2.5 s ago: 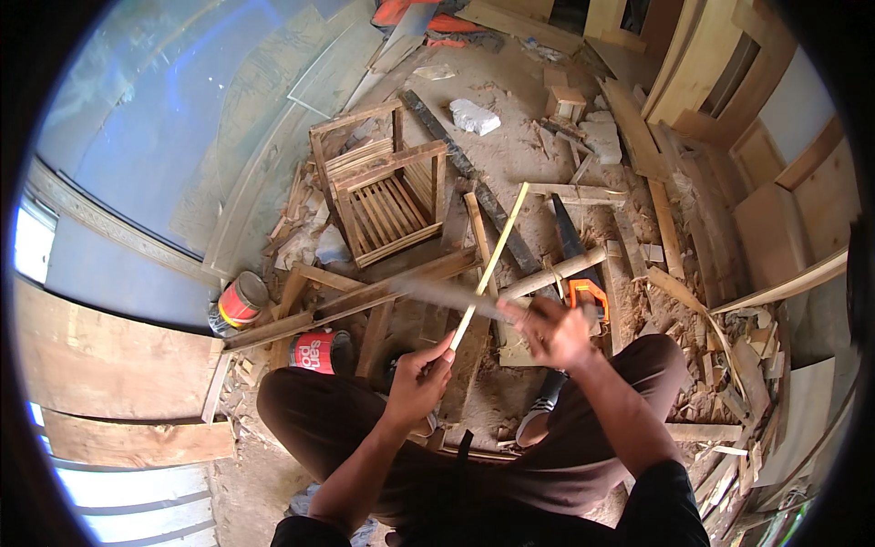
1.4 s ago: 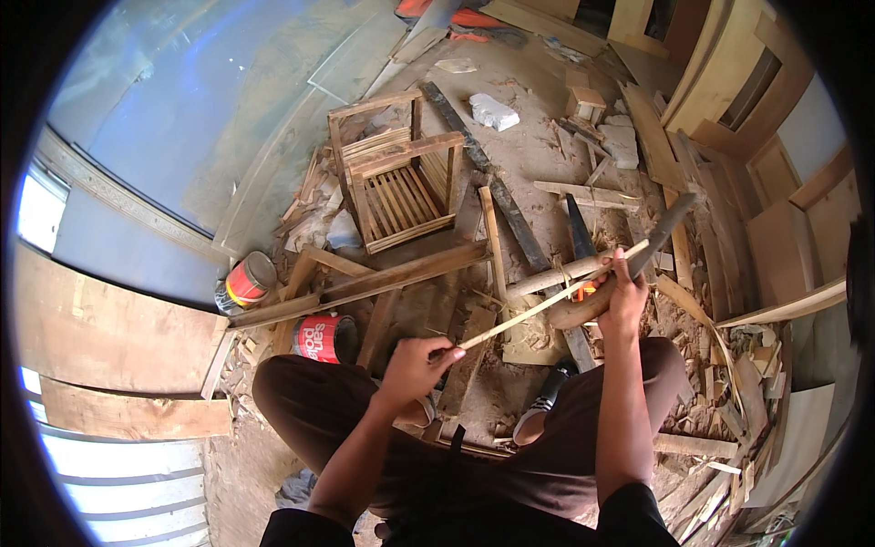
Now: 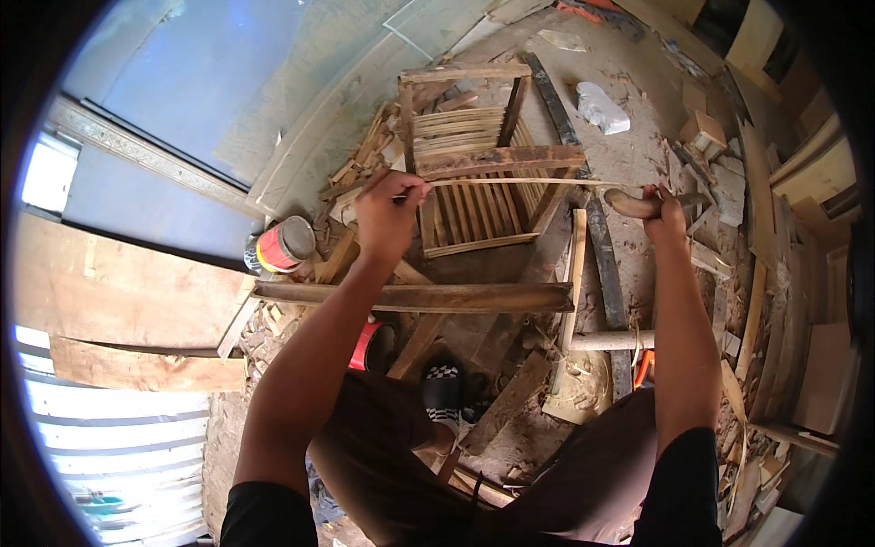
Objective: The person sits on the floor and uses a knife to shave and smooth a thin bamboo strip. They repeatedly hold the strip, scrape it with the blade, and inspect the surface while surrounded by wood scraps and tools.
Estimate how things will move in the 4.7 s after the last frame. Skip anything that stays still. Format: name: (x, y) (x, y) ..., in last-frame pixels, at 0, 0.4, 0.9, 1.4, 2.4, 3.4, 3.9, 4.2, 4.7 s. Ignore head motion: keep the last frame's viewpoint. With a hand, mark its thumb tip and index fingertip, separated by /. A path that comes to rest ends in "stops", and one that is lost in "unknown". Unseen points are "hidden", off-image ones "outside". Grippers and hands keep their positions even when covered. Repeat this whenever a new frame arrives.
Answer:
long knife with wooden handle: (663, 204) (649, 188) (646, 185) (670, 191) (712, 476) (657, 439) (695, 442) (705, 425) (684, 414)
thin pale bamboo strip: (526, 181) (525, 173) (523, 172) (539, 166) (608, 326) (614, 314) stops
wide bamboo slat: (574, 276) (574, 276) (574, 276) (574, 276) (574, 276) (584, 285) (620, 262) (544, 265) (584, 367)
left hand: (421, 187)/(417, 184) (418, 186)/(415, 165) (415, 185)/(416, 162) (420, 176)/(411, 152) (558, 377)/(560, 378) (571, 309)/(562, 314) (608, 294)/(596, 292) (532, 303)/(537, 281) (553, 365)/(545, 356)
right hand: (658, 183)/(656, 184) (646, 169)/(644, 168) (644, 166)/(640, 164) (663, 172)/(660, 174) (721, 458)/(723, 449) (645, 453)/(631, 448) (689, 446)/(674, 436) (701, 428)/(684, 411) (665, 423)/(656, 390)

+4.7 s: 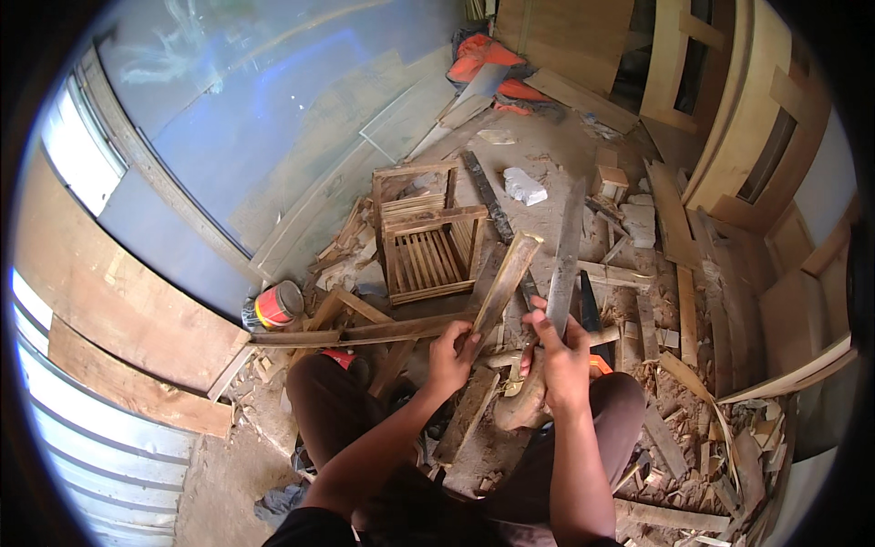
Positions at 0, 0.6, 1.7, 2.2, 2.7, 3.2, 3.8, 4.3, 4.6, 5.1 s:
long knife with wooden handle: (556, 312) (536, 312) (486, 317) (457, 315) (455, 317) (454, 317) (452, 318) (453, 324) (459, 322) (458, 318)
wide bamboo slat: (488, 315) (489, 353) (468, 370) (469, 379) (467, 380) (467, 380) (466, 380) (467, 383) (464, 381) (444, 370)
left hand: (476, 334)/(470, 329) (491, 370)/(486, 358) (473, 368)/(464, 364) (476, 375)/(470, 363) (478, 374)/(471, 364) (477, 375)/(473, 364) (477, 375)/(469, 370) (477, 380)/(471, 370) (463, 379)/(451, 375) (454, 188)/(446, 92)
right hand: (536, 312)/(532, 306) (509, 328)/(514, 325) (515, 381)/(507, 332) (502, 384)/(476, 330) (492, 390)/(474, 334) (493, 390)/(473, 333) (494, 388)/(473, 336) (497, 398)/(476, 346) (503, 397)/(479, 336) (513, 397)/(477, 331)

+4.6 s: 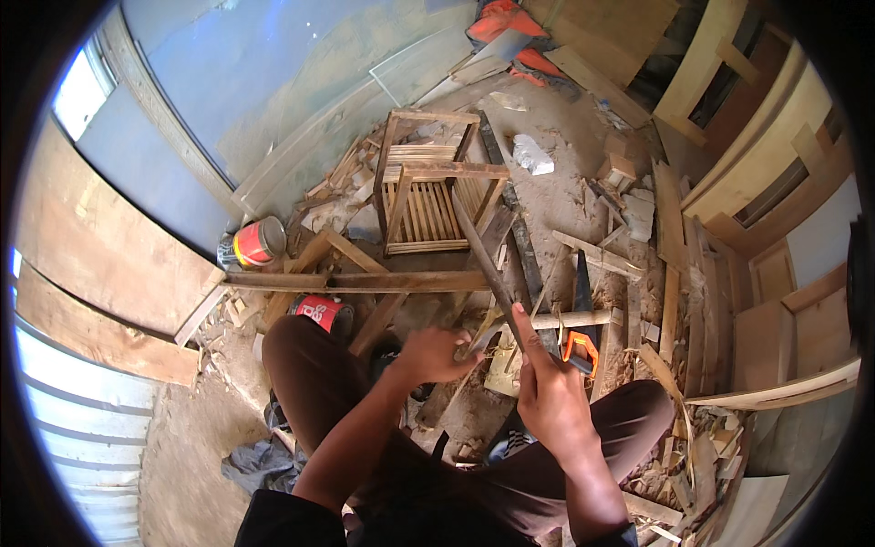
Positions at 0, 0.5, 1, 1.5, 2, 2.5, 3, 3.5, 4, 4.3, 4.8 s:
long knife with wooden handle: (499, 287) (499, 283) (500, 294) (510, 345) (497, 352) (488, 368) (482, 377) (472, 372) (481, 379) (481, 389) (480, 377)
wide bamboo slat: (476, 347) (482, 339) (483, 342) (483, 344) (479, 339) (479, 339) (495, 377) (482, 375) (498, 377) (507, 391) (522, 413)
left hand: (471, 344)/(456, 339) (587, 153)/(575, 51) (568, 220)/(577, 153) (538, 251)/(549, 206) (538, 240)/(549, 192) (529, 267)/(544, 225) (501, 300)/(515, 274) (489, 309)/(499, 287) (522, 260)/(530, 218) (465, 321)/(470, 298) (447, 359)/(435, 366)
right hand: (532, 371)/(523, 306) (541, 372)/(522, 301) (540, 377)/(522, 309) (528, 381)/(554, 313) (508, 408)/(527, 383) (494, 412)/(512, 387) (487, 421)/(502, 403) (479, 419)/(494, 398) (487, 415)/(501, 400) (484, 405)/(491, 398) (486, 401)/(492, 394)

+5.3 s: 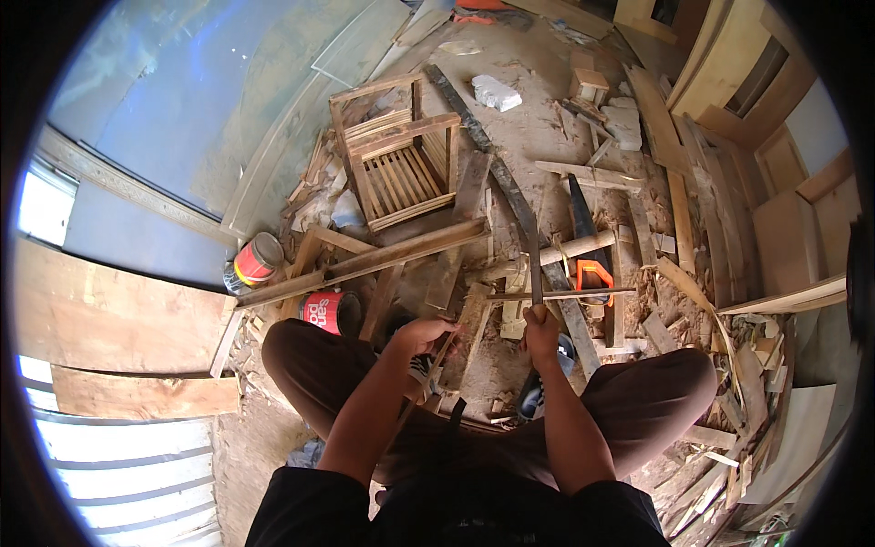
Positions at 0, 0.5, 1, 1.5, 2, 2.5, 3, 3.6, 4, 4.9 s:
long knife with wooden handle: (536, 280) (512, 272) (469, 263) (482, 266) (483, 271) (525, 286) (518, 303) (462, 331) (452, 336) (453, 326)
narrow split bamboo strip: (440, 358) (447, 332) (444, 283) (472, 319) (474, 314) (401, 327) (406, 305) (404, 311) (428, 324) (429, 310)
left hand: (458, 325)/(466, 331) (449, 283)/(469, 281) (427, 237)/(427, 238) (449, 310)/(458, 287) (475, 425)/(500, 405) (392, 335)/(372, 325) (393, 309)/(383, 298) (361, 313)/(396, 313) (362, 321)/(397, 344) (374, 302)/(394, 303)
right hand: (526, 311)/(527, 316) (502, 309)/(503, 317) (470, 327)/(477, 323) (472, 326)/(479, 318) (474, 322)/(477, 319) (533, 321)/(520, 334) (534, 340)/(514, 358) (476, 374)/(481, 384) (466, 380)/(473, 382) (462, 376)/(478, 376)

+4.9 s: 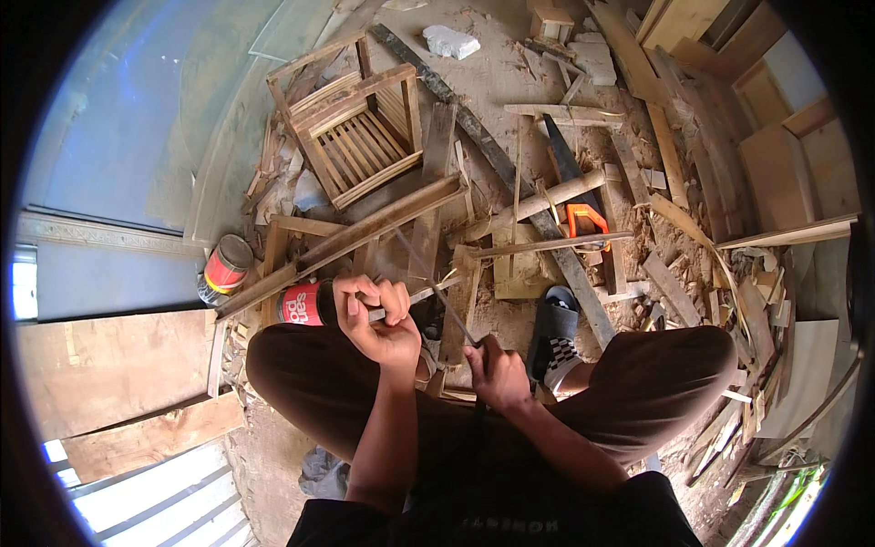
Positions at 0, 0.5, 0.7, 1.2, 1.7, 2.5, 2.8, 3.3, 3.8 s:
long knife with wooden handle: (444, 301) (427, 307) (469, 311) (436, 312) (432, 313) (487, 324) (479, 324) (492, 314) (457, 328)
narrow split bamboo strip: (414, 297) (402, 300) (394, 299) (391, 296) (391, 296) (393, 296) (389, 294) (394, 294) (391, 304)
left hand: (347, 302)/(371, 297) (331, 304)/(347, 295) (318, 301)/(333, 291) (314, 295)/(330, 288) (314, 293)/(336, 289) (307, 293)/(333, 292) (305, 294)/(333, 291) (307, 297)/(358, 304) (308, 315)/(352, 331)
right hand: (463, 356)/(481, 352) (462, 357)/(478, 353) (477, 346)/(493, 347) (468, 362)/(485, 358) (475, 360)/(490, 356) (489, 349)/(503, 353) (491, 350)/(502, 356) (496, 340)/(506, 351) (476, 362)/(490, 361)

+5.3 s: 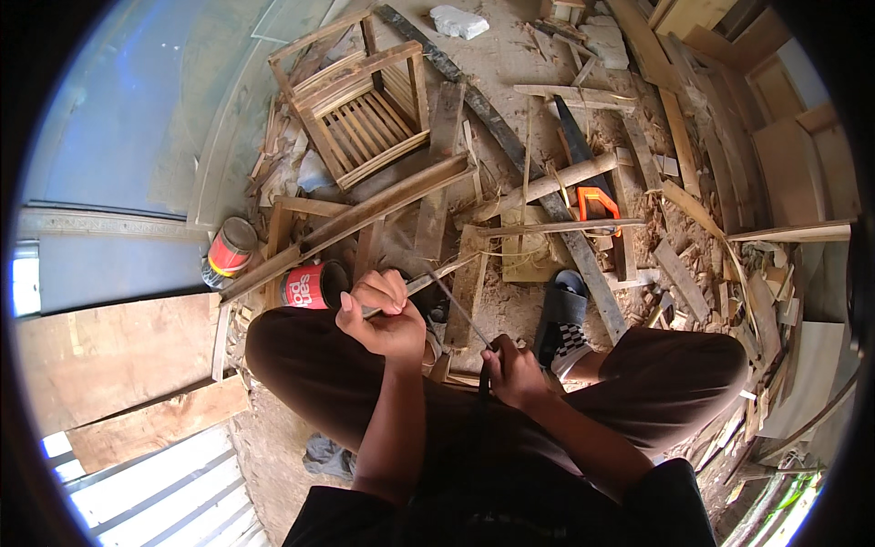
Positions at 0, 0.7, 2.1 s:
long knife with wooden handle: (462, 312) (488, 299) (497, 303)
left hand: (340, 301)/(387, 317) (323, 295)/(371, 312) (313, 286)/(358, 304)
right hand: (488, 347)/(501, 350) (490, 333)/(505, 337) (499, 327)/(510, 334)

